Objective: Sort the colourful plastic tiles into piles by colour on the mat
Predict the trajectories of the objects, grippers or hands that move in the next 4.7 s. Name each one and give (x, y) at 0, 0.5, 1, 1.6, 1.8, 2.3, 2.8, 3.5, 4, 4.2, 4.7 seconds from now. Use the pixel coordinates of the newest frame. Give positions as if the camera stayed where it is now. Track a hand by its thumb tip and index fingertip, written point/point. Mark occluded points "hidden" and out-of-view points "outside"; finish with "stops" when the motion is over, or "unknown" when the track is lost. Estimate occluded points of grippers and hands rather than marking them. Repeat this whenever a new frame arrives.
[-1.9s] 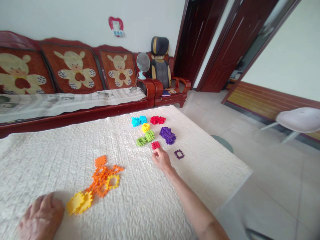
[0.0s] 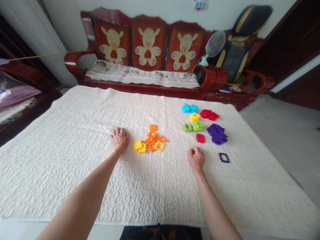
yellow square frame tile: (159, 146) (158, 144) (162, 144) (171, 147) (174, 148) (179, 138) (198, 115) hidden hidden hidden hidden
right hand: (190, 150)/(189, 149) (155, 147)/(161, 136) (160, 146)/(162, 138) (173, 146)/(170, 141) (178, 147)/(178, 140) (181, 141)/(183, 135) (197, 117)/(199, 115) (176, 132)/(174, 134) (173, 133)/(172, 134) (164, 138)/(162, 137) (143, 152)/(135, 146)

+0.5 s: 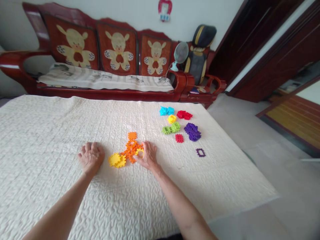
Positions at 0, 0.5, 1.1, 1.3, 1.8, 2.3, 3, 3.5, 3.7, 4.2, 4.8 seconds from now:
yellow square frame tile: (139, 153) (144, 151) (153, 152) (156, 153) (160, 142) (175, 117) hidden hidden hidden hidden hidden
solid yellow square tile: (115, 159) (115, 159) (115, 159) (115, 159) (115, 159) (115, 159) (115, 159) (115, 159) (115, 159) (115, 160) (147, 137)
solid yellow square tile: (121, 162) (121, 162) (121, 162) (121, 162) (121, 162) (121, 162) (121, 162) (121, 162) (121, 162) (119, 162) (148, 139)
right hand: (136, 156)/(141, 143) (142, 154)/(142, 145) (155, 151)/(152, 146) (160, 151)/(159, 144) (162, 145)/(163, 138) (174, 119)/(176, 116) (156, 137)/(154, 138) (153, 138)/(152, 139) (144, 145)/(143, 144) (122, 165)/(112, 161) (148, 138)/(148, 133)

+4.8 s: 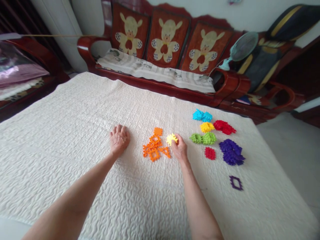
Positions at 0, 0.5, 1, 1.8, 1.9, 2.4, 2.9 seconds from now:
solid yellow square tile: (171, 139) (171, 140) (173, 140) (214, 120) (214, 121) (211, 125) hidden
left hand: (127, 132)/(127, 130) (126, 132)/(126, 129) (142, 119)/(143, 118) stops
right hand: (174, 140)/(174, 135) (173, 147)/(175, 138) (174, 146)/(176, 139) (210, 126)/(214, 122) (214, 124)/(216, 122) (210, 129)/(212, 125) (189, 133)/(187, 130)

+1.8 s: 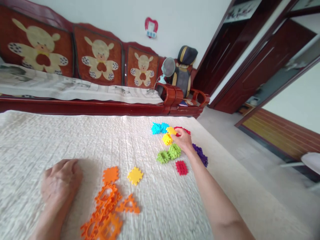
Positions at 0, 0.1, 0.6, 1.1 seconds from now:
right hand: (171, 138)/(172, 133) (173, 135)/(174, 131) (172, 139)/(172, 134) (153, 158)/(150, 154)

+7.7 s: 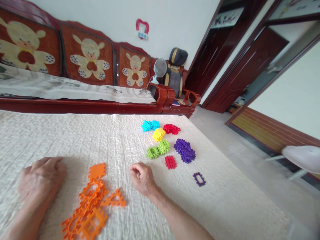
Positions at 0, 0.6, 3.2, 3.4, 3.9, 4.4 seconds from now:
right hand: (133, 172)/(129, 173) (132, 172)/(128, 172) (139, 180)/(134, 180) (168, 169)/(165, 166) (169, 162)/(172, 163) (167, 166)/(169, 162)

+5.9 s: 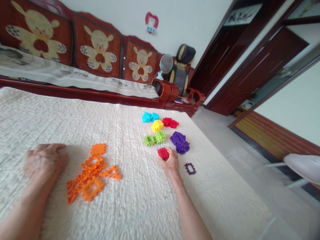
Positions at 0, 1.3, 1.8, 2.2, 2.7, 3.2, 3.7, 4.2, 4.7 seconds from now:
solid orange square tile: (98, 149) (103, 147) (119, 150) (118, 152) (116, 161) (142, 127) (143, 130) stops
right hand: (160, 157)/(164, 149) (102, 152)/(97, 143) (116, 157)/(116, 145) (118, 158)/(114, 146) (119, 168)/(113, 155) (141, 130)/(141, 125) (132, 143)/(129, 140) (126, 156)/(121, 156) (123, 159)/(119, 160)

